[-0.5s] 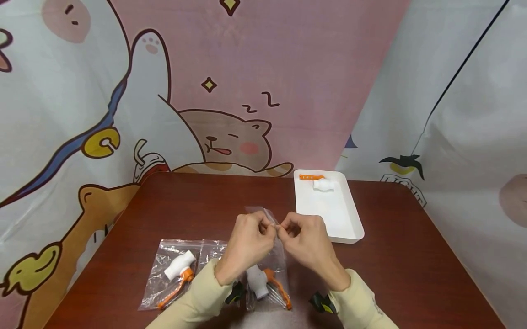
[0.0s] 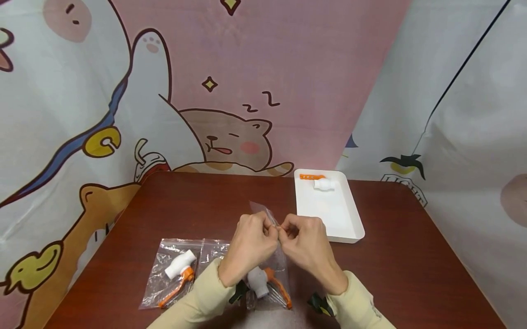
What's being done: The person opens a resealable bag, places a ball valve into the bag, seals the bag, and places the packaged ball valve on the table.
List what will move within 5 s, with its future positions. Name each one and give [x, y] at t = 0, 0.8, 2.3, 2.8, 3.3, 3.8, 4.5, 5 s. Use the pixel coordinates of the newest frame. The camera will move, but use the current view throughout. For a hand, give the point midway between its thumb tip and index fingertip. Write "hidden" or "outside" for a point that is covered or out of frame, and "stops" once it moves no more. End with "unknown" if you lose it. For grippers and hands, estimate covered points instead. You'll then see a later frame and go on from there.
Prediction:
clear resealable plastic bag: [272, 230] [276, 238] [274, 232] [273, 231] [269, 231] [265, 220] [261, 214] [260, 214]
left hand: [278, 233] [262, 235] [272, 217] [279, 213] [274, 210] [266, 203] [262, 197] [262, 197]
right hand: [289, 235] [307, 229] [303, 229] [299, 230] [296, 225] [314, 196] [320, 183] [325, 184]

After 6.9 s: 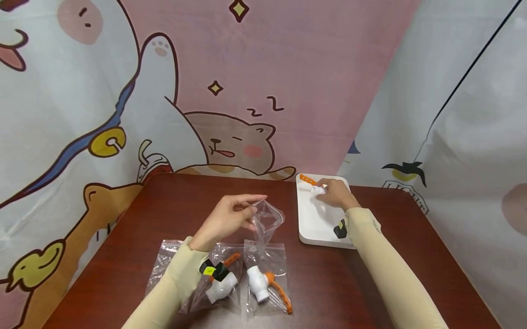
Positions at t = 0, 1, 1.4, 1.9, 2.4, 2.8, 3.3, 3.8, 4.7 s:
clear resealable plastic bag: [266, 221] [268, 222] [268, 224] [271, 225] [273, 227] [273, 230] stops
white ball valve with orange handle: [317, 187] [317, 190] [313, 193] [305, 200] [288, 212] [283, 220] [282, 227] [281, 224] [281, 221]
left hand: [267, 205] [270, 208] [271, 208] [274, 210] [278, 212] [279, 210] stops
right hand: [322, 192] [320, 193] [316, 197] [310, 204] [293, 217] [286, 227] [286, 236] [284, 233] [284, 227]

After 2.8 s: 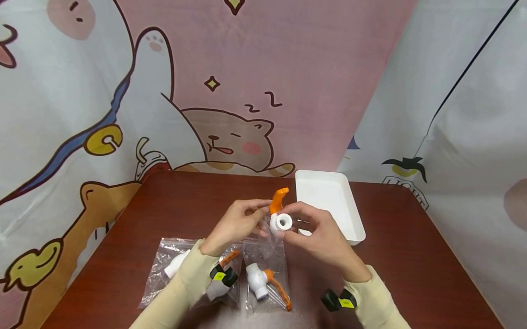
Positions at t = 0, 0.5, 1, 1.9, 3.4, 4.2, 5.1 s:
clear resealable plastic bag: [271, 228] [271, 231] [271, 232] [272, 231] [285, 234] [288, 227] [287, 223]
white ball valve with orange handle: [280, 218] [279, 226] [278, 223] [278, 219] [287, 240] [283, 237] [279, 233]
right hand: [285, 225] [284, 234] [282, 232] [283, 225] [309, 223] [318, 216] [318, 209]

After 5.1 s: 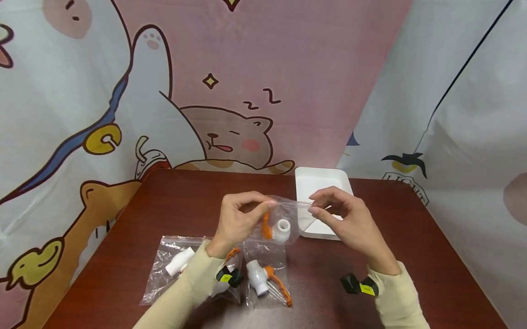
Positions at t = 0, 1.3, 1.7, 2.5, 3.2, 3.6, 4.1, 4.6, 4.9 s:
clear resealable plastic bag: [287, 220] [282, 225] [279, 226] [277, 227] [281, 230] [277, 230] [275, 226] [274, 222] [274, 221]
white ball valve with orange handle: [278, 230] [277, 237] [275, 238] [273, 240] [279, 241] [274, 242] [273, 235] stops
left hand: [280, 205] [287, 209] [285, 210] [286, 214] [287, 215] [284, 214] [278, 208] [275, 204] [273, 201]
right hand: [317, 206] [291, 213] [289, 214] [289, 217] [290, 217] [288, 218] [294, 215] [301, 216] [305, 216]

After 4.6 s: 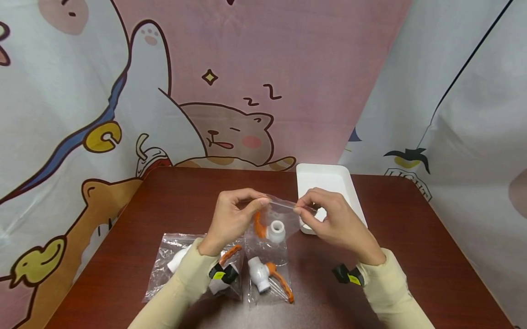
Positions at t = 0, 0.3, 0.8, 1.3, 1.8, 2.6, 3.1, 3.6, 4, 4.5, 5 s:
clear resealable plastic bag: [275, 220] [275, 219] [274, 218] [276, 219] [282, 225] [279, 222] [276, 219] [284, 216] [294, 217] [312, 246] [321, 273]
white ball valve with orange handle: [273, 231] [273, 231] [270, 230] [271, 230] [278, 237] [275, 233] [270, 231] [280, 231] [291, 236] [316, 264] [326, 290]
left hand: [276, 202] [274, 199] [271, 198] [278, 198] [288, 203] [283, 199] [275, 196] [276, 194] [282, 195] [300, 216] [311, 238]
right hand: [302, 213] [306, 214] [312, 216] [309, 213] [290, 209] [300, 213] [315, 220] [320, 209] [326, 202] [337, 217] [344, 242]

